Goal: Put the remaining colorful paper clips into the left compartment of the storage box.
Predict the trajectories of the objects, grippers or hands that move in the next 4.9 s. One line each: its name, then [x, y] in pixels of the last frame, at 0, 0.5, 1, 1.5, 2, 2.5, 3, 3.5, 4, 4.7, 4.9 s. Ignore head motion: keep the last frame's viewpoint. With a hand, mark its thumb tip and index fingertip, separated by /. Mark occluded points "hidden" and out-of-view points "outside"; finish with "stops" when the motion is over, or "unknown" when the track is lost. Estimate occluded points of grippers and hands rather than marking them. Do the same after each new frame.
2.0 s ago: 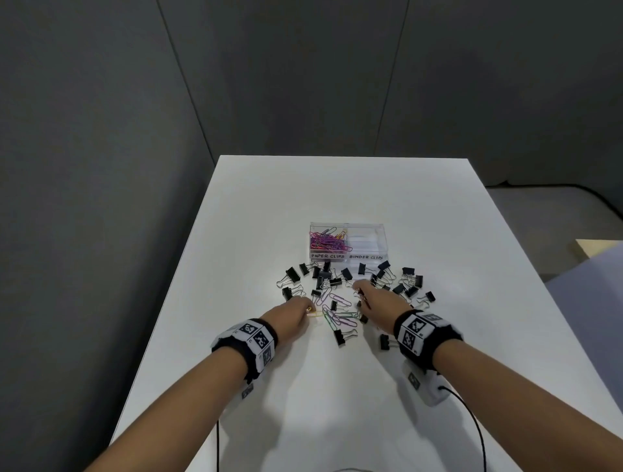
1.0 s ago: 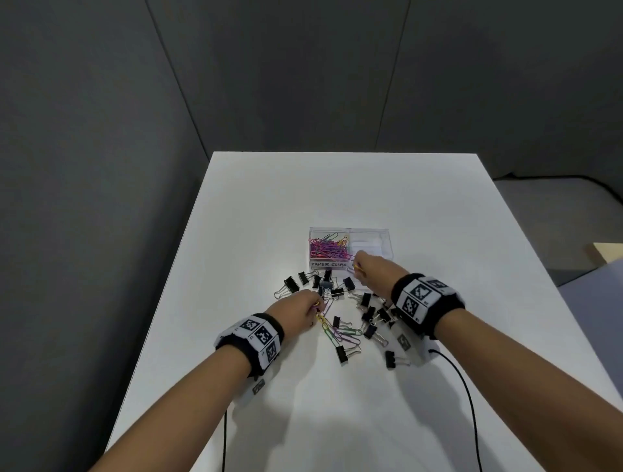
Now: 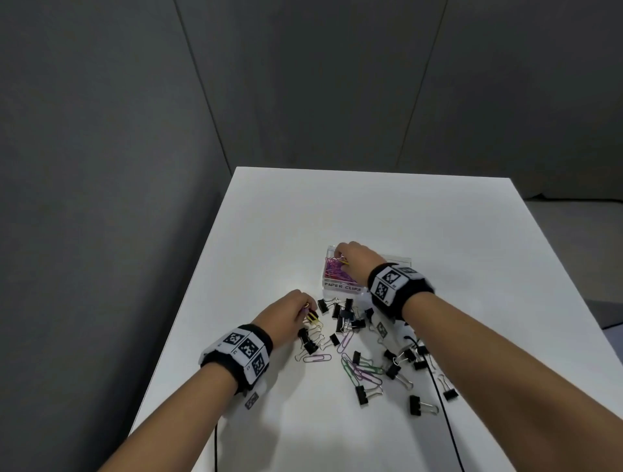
bunch of yellow and pink paper clips: [311, 315] [338, 280] [355, 276] [350, 280] hidden hidden hidden hidden hidden hidden hidden
bunch of green and purple paper clips: [361, 371] [361, 371] [361, 371] [361, 371] [373, 370] [363, 355] hidden hidden hidden hidden hidden
left hand: [304, 306]/[314, 307] [329, 282]/[338, 279] [354, 265]/[360, 257] [371, 334]/[379, 327] [364, 359]/[363, 348] [355, 344]/[355, 341] [315, 358]/[306, 364] [318, 359]/[318, 365] [327, 352]/[313, 359] [325, 361]/[318, 353] [321, 353]/[321, 349]
right hand: [345, 263]/[339, 254] [346, 280]/[337, 273] [393, 329]/[386, 317] [389, 352]/[383, 345] [412, 364]/[406, 347] [371, 368]/[370, 353] [390, 362]/[388, 358] [388, 363]/[386, 360] [353, 352]/[346, 332] [349, 346]/[341, 332] [361, 347]/[360, 340]

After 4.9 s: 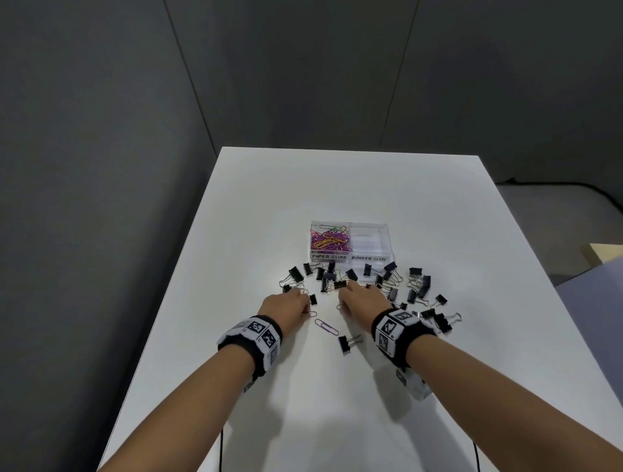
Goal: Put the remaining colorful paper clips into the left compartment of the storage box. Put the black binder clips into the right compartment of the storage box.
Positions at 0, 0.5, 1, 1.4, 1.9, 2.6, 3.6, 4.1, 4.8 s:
left hand: [307, 307]/[307, 305] [308, 309]/[319, 304] [323, 312]/[324, 316] [334, 326]/[325, 322] [303, 276]/[305, 280] [334, 225]/[340, 224] [326, 311]/[309, 275] [328, 329]/[320, 282] [328, 324]/[338, 291]
right hand: [343, 301]/[342, 297] [422, 297]/[414, 286] [470, 315]/[465, 311] [422, 310]/[414, 307] [345, 230]/[336, 232] [399, 248]/[390, 241] [391, 334]/[395, 283] [393, 340]/[392, 300] [397, 335]/[394, 318]

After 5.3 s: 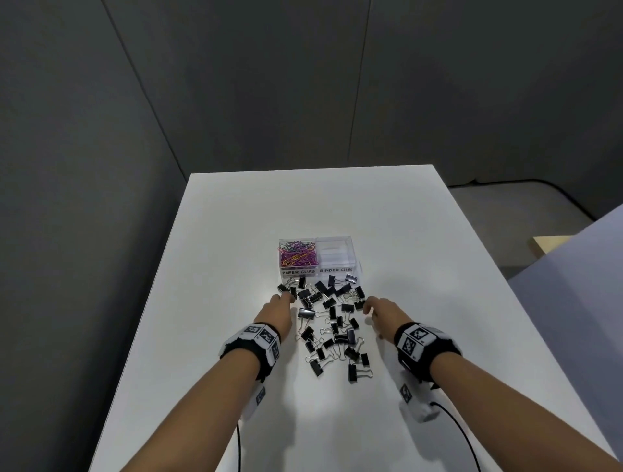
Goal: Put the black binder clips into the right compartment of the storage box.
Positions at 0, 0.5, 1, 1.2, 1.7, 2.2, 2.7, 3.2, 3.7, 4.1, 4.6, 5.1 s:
bunch of black binder clips: hidden [309, 307] [306, 295] [310, 286] [323, 272] [335, 259] [335, 259] [335, 259] [335, 259] hidden hidden hidden
bunch of black binder clips: hidden hidden hidden hidden hidden hidden [355, 306] [359, 305] [367, 301] [342, 242] hidden hidden
bunch of black binder clips: hidden hidden hidden hidden hidden hidden hidden [307, 312] [310, 315] [306, 278] [341, 249] hidden
left hand: [292, 307]/[291, 297] [308, 318]/[307, 303] [298, 291]/[308, 277] [305, 277]/[318, 266] [338, 248]/[346, 239] [322, 314]/[330, 284] [312, 316]/[309, 293] [306, 318]/[311, 301] [310, 316]/[306, 307] [310, 279]/[311, 271] [336, 245]/[337, 240] [328, 297]/[343, 286]
right hand: [371, 314]/[366, 311] [358, 326]/[350, 319] [353, 249]/[347, 251] [334, 245]/[327, 240] [374, 281]/[367, 276] [357, 308]/[347, 279] [362, 317]/[351, 299] [362, 313]/[359, 301] [369, 302]/[363, 292] [349, 245]/[336, 235] [368, 283]/[364, 277] [367, 318]/[359, 305]

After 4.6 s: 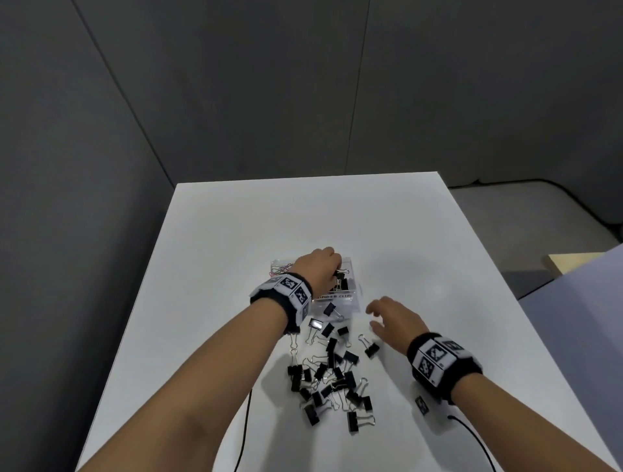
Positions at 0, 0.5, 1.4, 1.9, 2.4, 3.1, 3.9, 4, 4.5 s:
bunch of black binder clips: hidden hidden [350, 357] [351, 357] [351, 364] [368, 384] [375, 396] [375, 388] [363, 279]
bunch of black binder clips: hidden hidden [311, 334] [293, 346] hidden hidden [298, 386] [302, 377] [299, 333]
left hand: [333, 272]/[334, 264] [324, 329]/[341, 315] [307, 347]/[312, 328] [294, 348]/[303, 332] [283, 357]/[303, 339] [281, 364]/[275, 364] [301, 393]/[291, 369] [300, 381]/[295, 366] [301, 330]/[298, 328]
right hand: [369, 314]/[364, 305] [368, 352]/[359, 336] [346, 366]/[344, 348] [350, 353]/[347, 352] [351, 366]/[348, 353] [360, 387]/[364, 381] [372, 399]/[376, 387] [373, 391]/[375, 379] [362, 282]/[362, 273]

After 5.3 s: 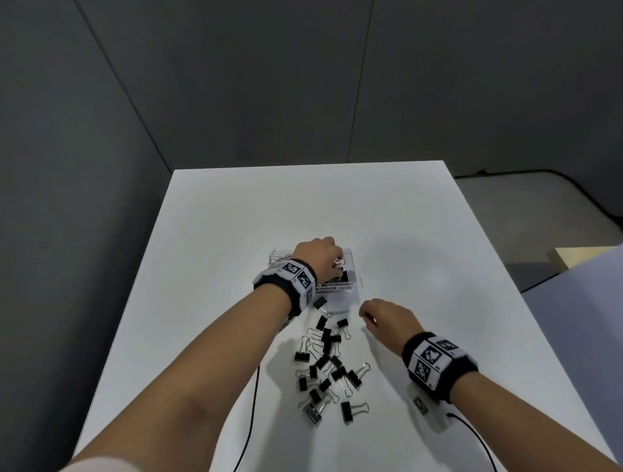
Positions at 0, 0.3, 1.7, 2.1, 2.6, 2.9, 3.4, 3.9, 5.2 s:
black binder clip: hidden hidden [337, 366] [337, 366] [337, 366] [337, 366] [337, 367] [361, 336] hidden
bunch of black binder clips: hidden hidden [298, 365] [291, 358] [283, 351] [279, 350] [291, 367] [300, 346] [343, 265]
left hand: [339, 266]/[339, 255] [329, 307]/[340, 298] [301, 366]/[293, 357] [295, 363]/[295, 350] [286, 352]/[282, 350] [281, 351]/[277, 349] [295, 373]/[291, 354] [298, 349]/[297, 344] [347, 269]/[352, 250]
right hand: [366, 310]/[361, 312] [349, 330]/[335, 310] [350, 382]/[353, 364] [363, 350]/[358, 344] [345, 353]/[356, 346] [357, 349]/[359, 346] [331, 372]/[345, 358] [359, 344]/[364, 333] [356, 422]/[343, 385]

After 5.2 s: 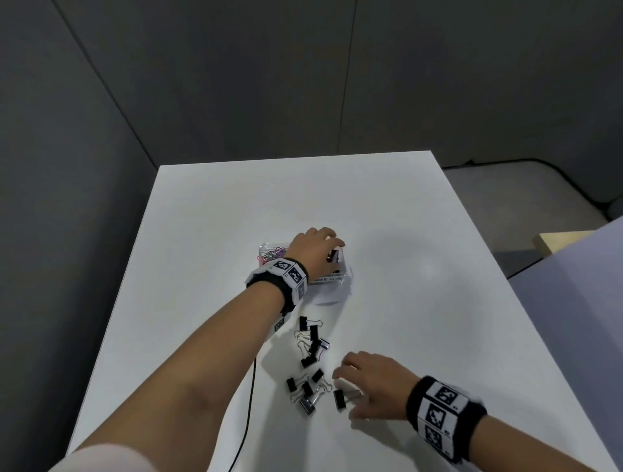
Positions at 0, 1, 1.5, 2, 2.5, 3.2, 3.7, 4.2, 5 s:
black binder clip: [308, 405] [308, 405] [308, 405] [308, 405] [308, 405] [296, 386] hidden hidden hidden
black binder clip: hidden hidden [329, 354] [329, 354] [329, 354] [329, 354] [329, 354] [329, 354] [347, 369]
left hand: [337, 260]/[341, 242] [302, 403]/[304, 345] [297, 358]/[304, 332] [293, 353]/[295, 344] [306, 386]/[297, 383] [296, 391]/[293, 374] [284, 359]/[282, 352] [301, 350]/[295, 346] [316, 367]/[308, 349]
right hand: [349, 409]/[335, 374] [354, 355]/[352, 351] [334, 400]/[344, 379] [336, 362]/[338, 358] [347, 347]/[355, 360] [337, 350]/[341, 334] [350, 338]/[353, 325] [351, 320]/[350, 320] [336, 354]/[327, 338]

